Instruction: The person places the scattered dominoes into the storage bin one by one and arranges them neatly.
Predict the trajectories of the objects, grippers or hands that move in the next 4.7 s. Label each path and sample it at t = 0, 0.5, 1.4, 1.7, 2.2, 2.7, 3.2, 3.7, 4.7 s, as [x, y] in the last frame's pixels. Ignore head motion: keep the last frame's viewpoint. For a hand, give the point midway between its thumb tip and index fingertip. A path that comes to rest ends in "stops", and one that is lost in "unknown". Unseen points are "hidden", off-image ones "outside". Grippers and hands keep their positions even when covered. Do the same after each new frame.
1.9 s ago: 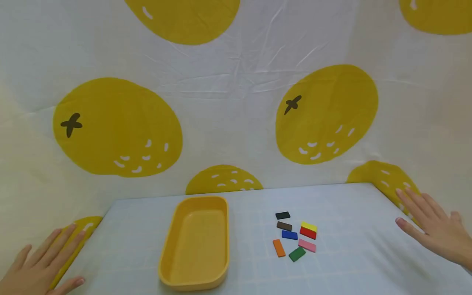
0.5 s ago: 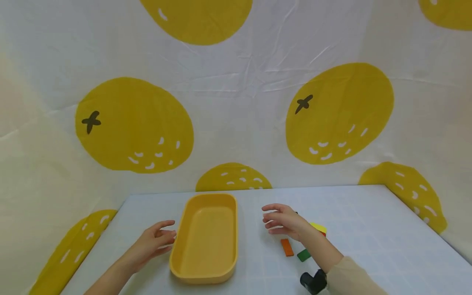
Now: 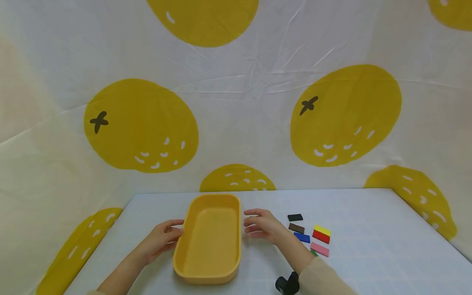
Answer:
yellow plastic storage bin: [209, 238] [209, 238] [218, 243] [223, 245] [229, 248] [233, 250] stops
left hand: [182, 229] [184, 228] [192, 232] [196, 236] [200, 240] [203, 242] stops
right hand: [244, 219] [238, 220] [247, 225] [252, 227] [257, 231] [261, 233] [262, 234] [263, 231] [293, 212]

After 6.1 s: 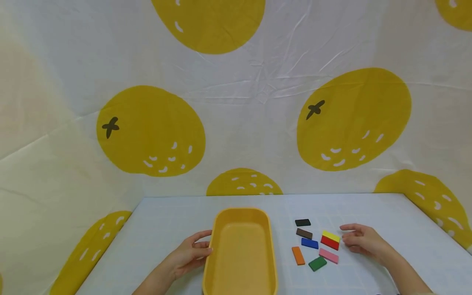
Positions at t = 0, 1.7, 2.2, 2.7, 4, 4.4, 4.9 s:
yellow domino: [331, 235] [331, 235] [333, 231] [328, 223] [298, 211] [287, 210] [273, 208]
right hand: [343, 236] [338, 243] [340, 239] [334, 229] [303, 214] [292, 211] [278, 209]

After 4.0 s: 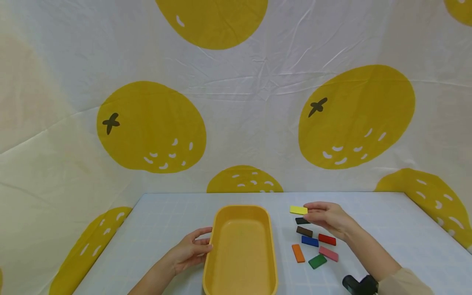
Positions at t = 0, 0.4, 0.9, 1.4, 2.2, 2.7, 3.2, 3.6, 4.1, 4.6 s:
yellow domino: [299, 210] [288, 208] [273, 206] [259, 207] [241, 206] [230, 209] [228, 217] [228, 224] [228, 228] [231, 233]
right hand: [304, 213] [292, 209] [278, 207] [264, 208] [246, 207] [234, 211] [232, 220] [231, 227] [230, 230] [233, 225]

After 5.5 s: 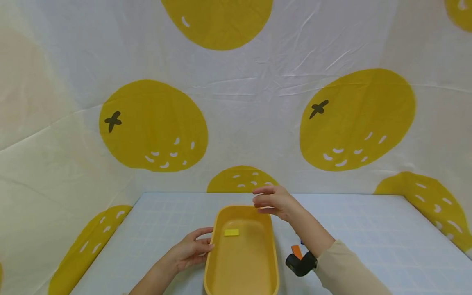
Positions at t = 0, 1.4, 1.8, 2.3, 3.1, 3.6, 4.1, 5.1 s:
red domino: [326, 241] [326, 241] [326, 241] [326, 241] [325, 239] [329, 235] [325, 232] [282, 208]
right hand: [253, 198] [322, 223] [334, 232] [334, 241] [331, 245] [332, 242] [329, 237] [284, 213]

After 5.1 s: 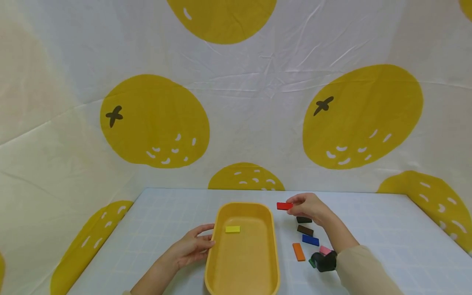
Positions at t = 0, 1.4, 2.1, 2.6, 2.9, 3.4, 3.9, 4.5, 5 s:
red domino: [285, 206] [237, 207] [234, 219] [233, 235] stops
right hand: [287, 211] [238, 210] [235, 222] [235, 238] [234, 239] [235, 238] [238, 224] [262, 213] [285, 213]

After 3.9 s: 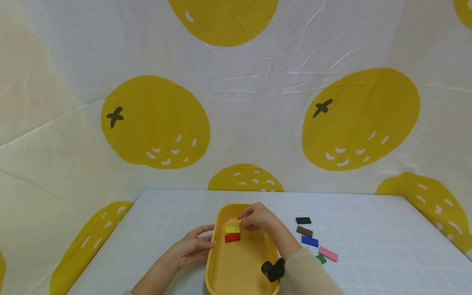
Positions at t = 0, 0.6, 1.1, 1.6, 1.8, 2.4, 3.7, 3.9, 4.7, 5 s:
pink domino: [328, 254] [328, 254] [328, 254] [328, 254] [328, 254] [328, 254] [328, 252] [328, 250] [322, 240] [316, 234]
right hand: [238, 225] [262, 214] [285, 213] [306, 218] [313, 223] [333, 241] [330, 258] [332, 257] [326, 245] [320, 238]

